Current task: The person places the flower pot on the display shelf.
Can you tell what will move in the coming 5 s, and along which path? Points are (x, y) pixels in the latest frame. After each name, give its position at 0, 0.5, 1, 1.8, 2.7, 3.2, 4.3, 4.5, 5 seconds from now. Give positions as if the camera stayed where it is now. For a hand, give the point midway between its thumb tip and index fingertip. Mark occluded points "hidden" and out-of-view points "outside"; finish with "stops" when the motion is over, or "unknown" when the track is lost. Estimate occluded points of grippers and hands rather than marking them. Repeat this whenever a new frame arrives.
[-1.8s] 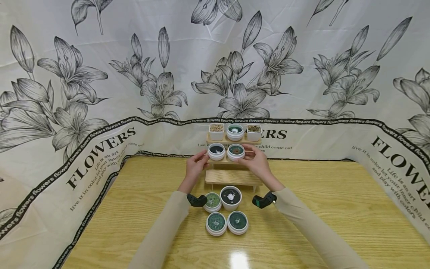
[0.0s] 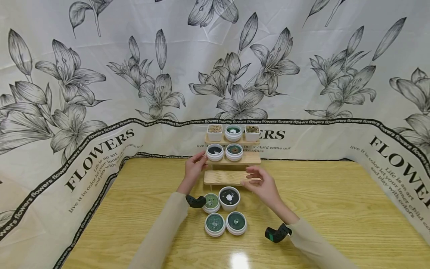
round white pot with dark green top: (236, 223) (236, 223) (236, 223) (236, 223) (236, 223) (236, 224) (241, 224) (243, 222) (251, 213)
right hand: (250, 175) (250, 192) (248, 207) (245, 218) (241, 221) (241, 223) (245, 223) (247, 221) (255, 212)

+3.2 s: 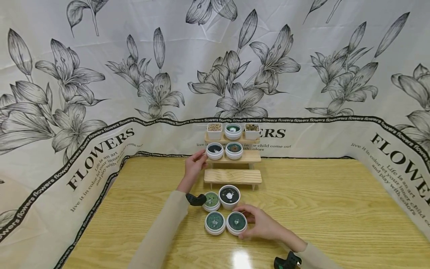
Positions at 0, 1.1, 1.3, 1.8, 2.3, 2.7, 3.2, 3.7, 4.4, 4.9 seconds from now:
round white pot with dark green top: (236, 223) (241, 222) (243, 221) (251, 212) (260, 201) (262, 192) (264, 180) (267, 171) (262, 160) (258, 156)
right hand: (241, 222) (245, 222) (247, 220) (255, 211) (264, 200) (266, 191) (270, 179) (271, 170) (267, 159) (264, 154)

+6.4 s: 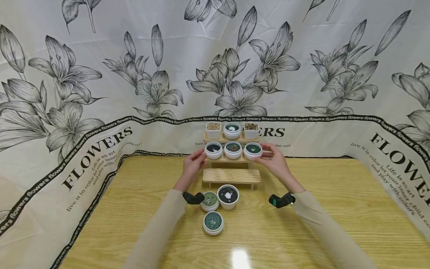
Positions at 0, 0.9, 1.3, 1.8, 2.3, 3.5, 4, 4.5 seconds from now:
right hand: (262, 151) (263, 150) (264, 151) (263, 162) (252, 181) (238, 197) stops

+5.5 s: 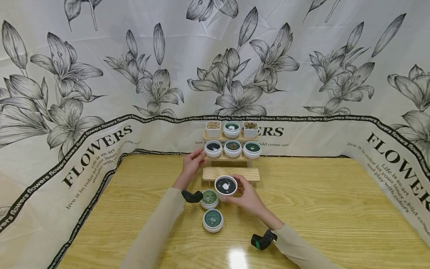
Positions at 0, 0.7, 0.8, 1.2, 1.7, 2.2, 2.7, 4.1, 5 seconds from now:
larger white pot with black top and white plant: (226, 188) (221, 176) (221, 176) (218, 172) (216, 170) stops
right hand: (233, 186) (228, 175) (227, 174) (225, 169) (223, 168) (222, 167) (222, 167) (222, 167) (228, 175)

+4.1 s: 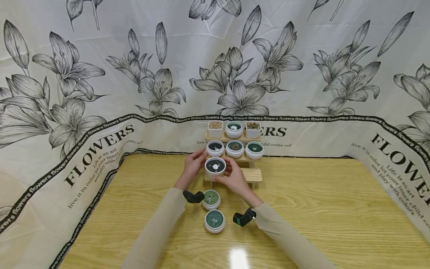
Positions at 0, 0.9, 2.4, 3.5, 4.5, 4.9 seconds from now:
round white pot with teal top and pale plant: (214, 220) (214, 220) (214, 220) (215, 221) (220, 215) (226, 205)
right hand: (224, 167) (230, 176) (223, 214) (220, 220) (225, 215) (232, 205)

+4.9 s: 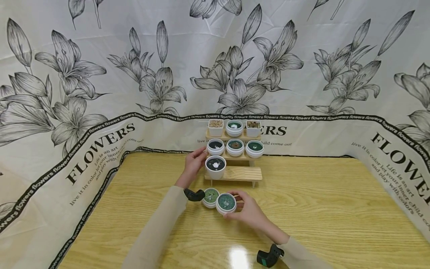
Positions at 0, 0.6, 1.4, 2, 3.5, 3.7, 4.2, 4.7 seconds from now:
round white pot with teal top and pale plant: (226, 203) (234, 188) (237, 175) (236, 171) stops
right hand: (232, 203) (241, 187) (242, 174) (242, 170) (246, 172) (245, 175) (241, 182) (232, 189)

